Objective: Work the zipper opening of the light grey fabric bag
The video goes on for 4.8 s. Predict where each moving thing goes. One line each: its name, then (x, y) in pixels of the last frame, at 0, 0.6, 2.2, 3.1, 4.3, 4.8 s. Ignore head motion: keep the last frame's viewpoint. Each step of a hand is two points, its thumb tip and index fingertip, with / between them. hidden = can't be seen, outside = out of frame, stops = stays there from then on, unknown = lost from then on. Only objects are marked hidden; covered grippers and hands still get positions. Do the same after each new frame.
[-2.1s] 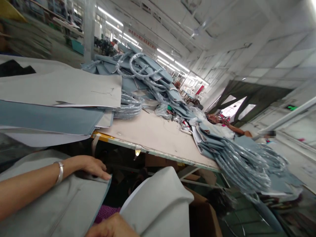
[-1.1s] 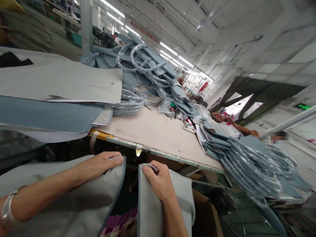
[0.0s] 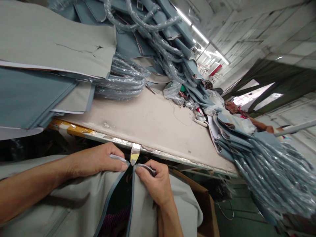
light grey fabric bag with blue zipper: (101, 199) (102, 199) (71, 214) (104, 192) stops
left hand: (128, 167)/(113, 170) (131, 167)/(117, 171) (126, 170)/(119, 173) (129, 164)/(120, 171) stops
right hand: (138, 168)/(140, 177) (138, 165)/(140, 175) (128, 166)/(136, 178) (136, 166)/(139, 174) stops

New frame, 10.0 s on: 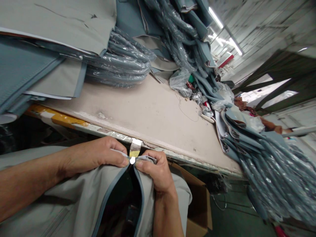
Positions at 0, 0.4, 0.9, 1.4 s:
left hand: (131, 163)/(118, 167) (132, 162)/(118, 166) (134, 160)/(119, 165) (133, 157)/(118, 164)

